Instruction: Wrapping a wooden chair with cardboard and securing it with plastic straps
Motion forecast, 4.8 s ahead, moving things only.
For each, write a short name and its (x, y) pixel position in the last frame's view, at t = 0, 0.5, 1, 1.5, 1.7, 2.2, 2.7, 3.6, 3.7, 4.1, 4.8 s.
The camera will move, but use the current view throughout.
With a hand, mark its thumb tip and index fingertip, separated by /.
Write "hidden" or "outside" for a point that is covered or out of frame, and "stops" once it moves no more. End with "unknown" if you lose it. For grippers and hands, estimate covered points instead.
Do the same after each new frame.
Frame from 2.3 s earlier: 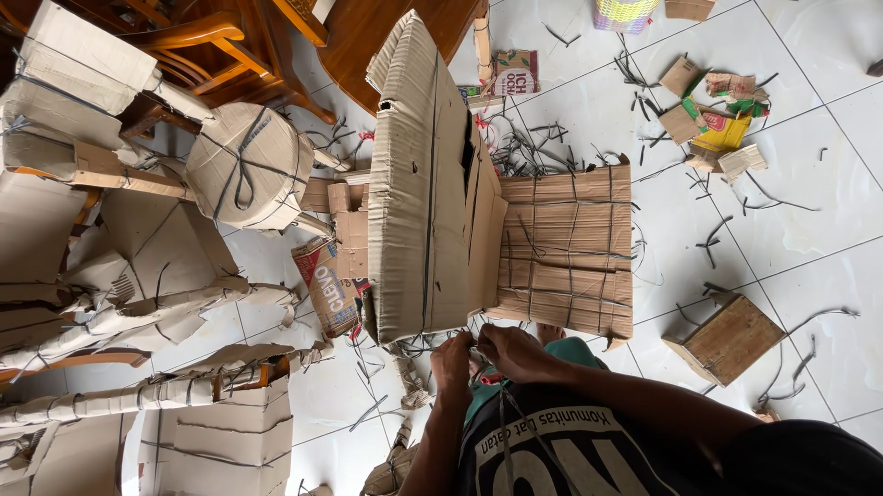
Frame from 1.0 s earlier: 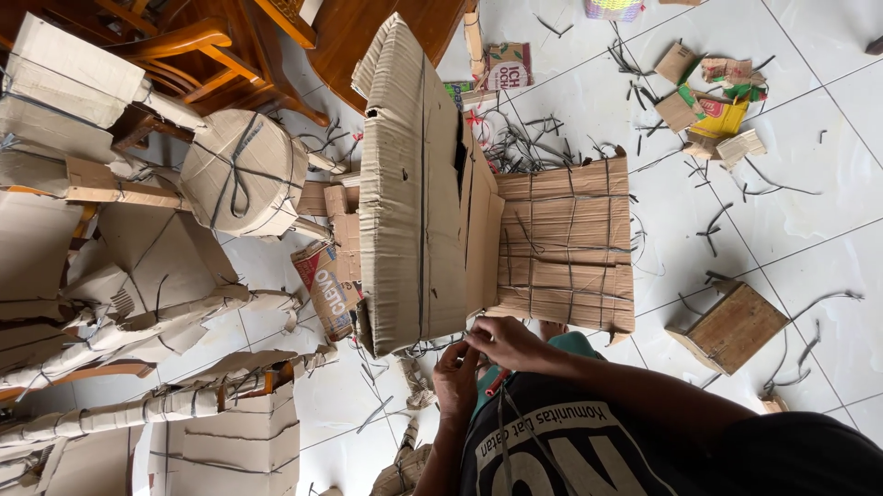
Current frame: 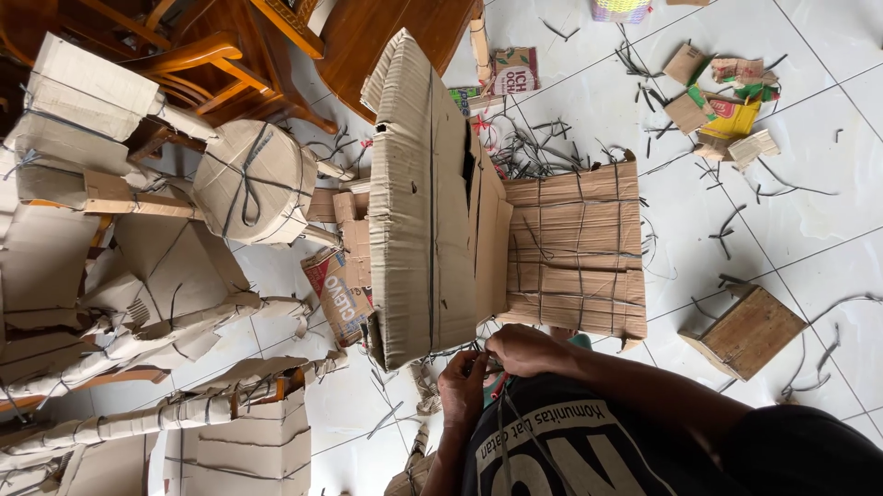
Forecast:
red utility knife: (497, 384) (492, 382) (498, 375) (516, 367) (511, 368) (539, 381) (566, 393) (557, 422) (554, 424) (557, 398) (563, 343)
dark plastic strap, knotted: (476, 245) (478, 246) (473, 241) (472, 239) (474, 238) (475, 242) (465, 231) (469, 249) (468, 247) (469, 247) (464, 236)
left hand: (484, 355)/(486, 361) (456, 358)/(462, 356) (456, 360)/(469, 342) (438, 357)/(455, 354) (455, 361)/(468, 350) (470, 332)/(485, 347) (459, 334)/(457, 340) (464, 350)/(469, 355) (463, 351)/(469, 358) (466, 351)/(471, 358) (468, 339)/(473, 343)
right hand: (505, 358)/(501, 362) (491, 347)/(480, 351) (513, 345)/(483, 339) (488, 323)/(489, 326) (499, 339)/(490, 352) (503, 358)/(478, 356) (586, 389)/(574, 385) (552, 443)/(538, 418) (548, 435)/(535, 417) (554, 420)/(544, 414) (575, 365)/(565, 354)

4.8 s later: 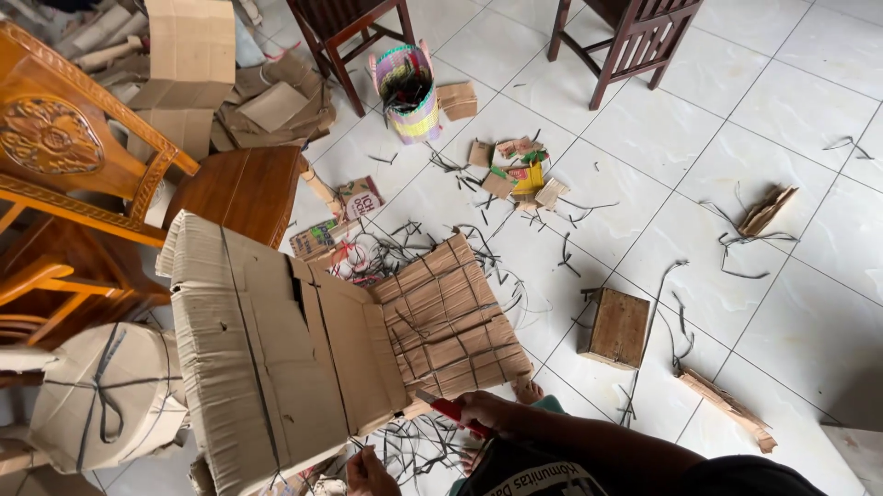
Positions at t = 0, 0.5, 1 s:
red utility knife: (444, 408) (434, 424) (399, 442)
left hand: (365, 448)/(374, 450) (369, 456)/(374, 454) (368, 466)/(380, 470)
right hand: (460, 423)/(452, 417) (434, 434)/(441, 437) (412, 449)/(408, 444)

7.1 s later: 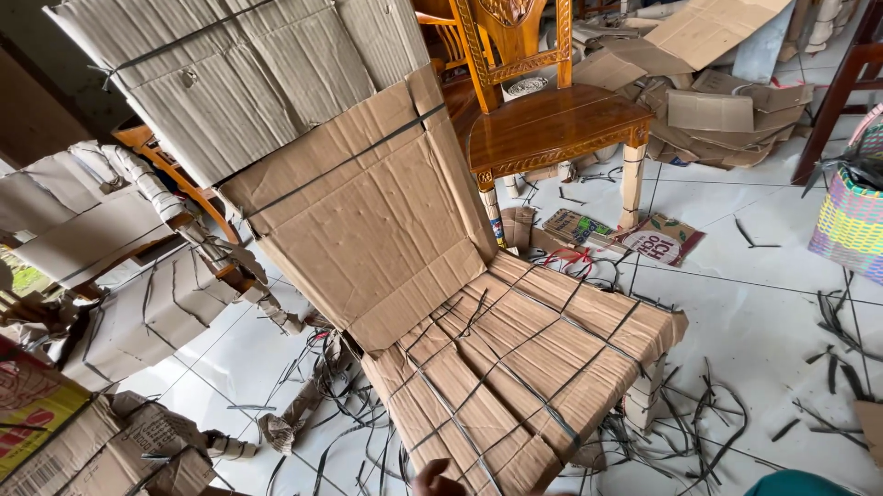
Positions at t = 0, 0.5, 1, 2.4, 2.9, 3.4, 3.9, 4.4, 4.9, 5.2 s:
brown cardboard backrest sheet: (366, 220) (366, 220) (366, 220) (366, 220) (366, 220) (366, 220) (356, 213) (349, 206) stops
long dark plastic strap: hidden hidden hidden (413, 436) (366, 359) (366, 358) (358, 358) (354, 355) hidden hidden

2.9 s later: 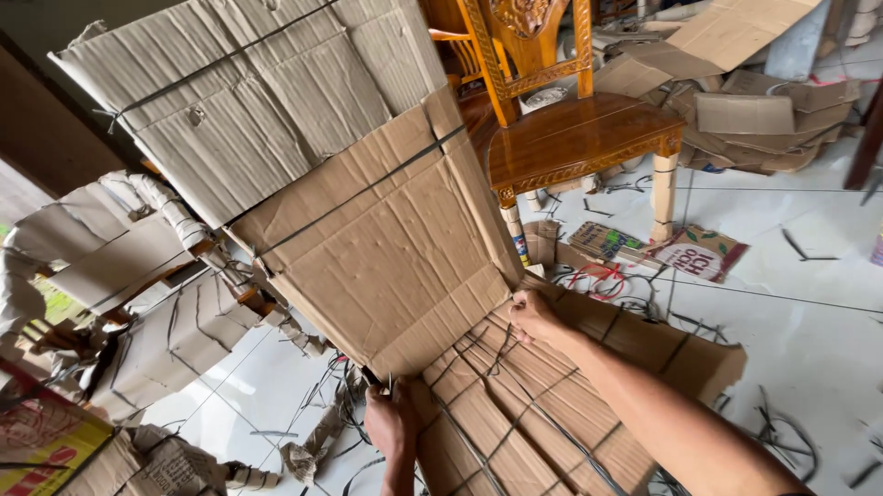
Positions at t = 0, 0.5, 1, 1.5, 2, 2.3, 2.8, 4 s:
brown cardboard backrest sheet: (384, 241) (384, 241) (373, 238) (366, 231) (365, 230) (361, 233) (357, 238) (377, 246)
left hand: (400, 380)/(389, 391) (396, 381)/(397, 386) (388, 379)/(391, 398) (388, 378)/(382, 397) (391, 367)/(358, 393) (395, 364)/(378, 393) (386, 366)/(374, 391) (432, 444)/(395, 421)
right hand: (513, 316)/(510, 313) (507, 308)/(512, 296) (494, 305)/(497, 290) (494, 305)/(491, 284) (505, 285)/(523, 256) (501, 284)/(501, 267) (517, 284)/(514, 259) (472, 372)/(462, 368)

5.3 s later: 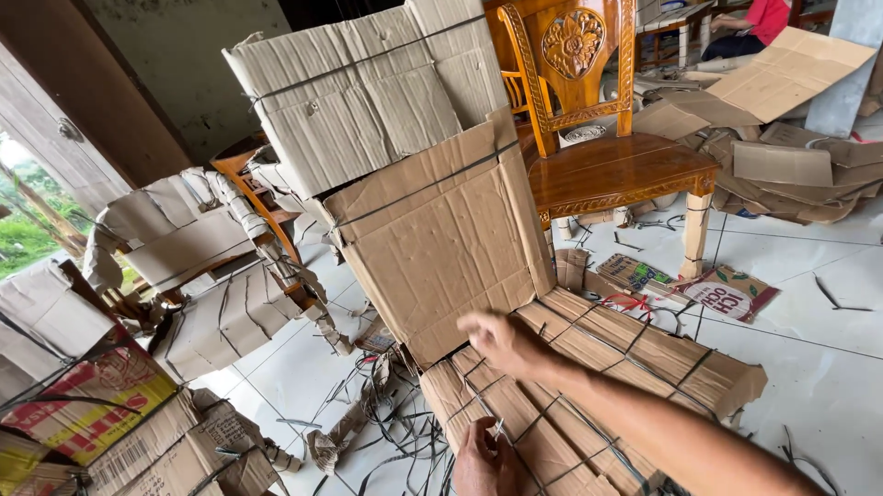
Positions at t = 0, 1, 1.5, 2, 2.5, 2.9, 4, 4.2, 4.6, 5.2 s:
long dark plastic strap: (495, 430) (494, 434) (498, 433) (483, 437) (536, 411) (553, 396) (658, 429) outside (614, 481) (557, 493)
left hand: (502, 437)/(496, 425) (499, 443)/(496, 431) (502, 440)/(499, 430) (508, 448)/(470, 412) (498, 448)/(495, 458) (473, 455)/(470, 456) unknown
right hand: (474, 336)/(462, 326) (432, 192)/(388, 165) (481, 293)/(460, 260) (492, 441)/(498, 441) (577, 370)/(576, 384) (638, 345)/(630, 348) (747, 333)/(756, 339) (668, 403)/(671, 409) (714, 376)/(718, 397) (635, 460)/(643, 465)

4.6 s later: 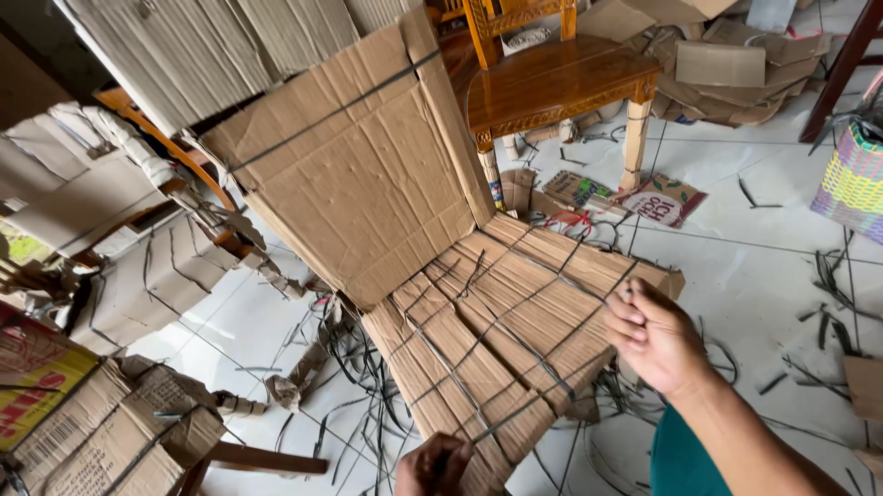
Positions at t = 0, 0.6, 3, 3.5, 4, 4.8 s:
long dark plastic strap: (538, 390) (492, 404) (365, 344) (357, 235) (357, 139) (219, 173)
left hand: (472, 447)/(465, 459) (427, 421)/(425, 433) unknown
right hand: (628, 286)/(631, 305) (559, 367)/(567, 371) (454, 227)/(434, 243) (421, 152)/(405, 165) (371, 80)/(359, 89) (245, 141)/(262, 142)

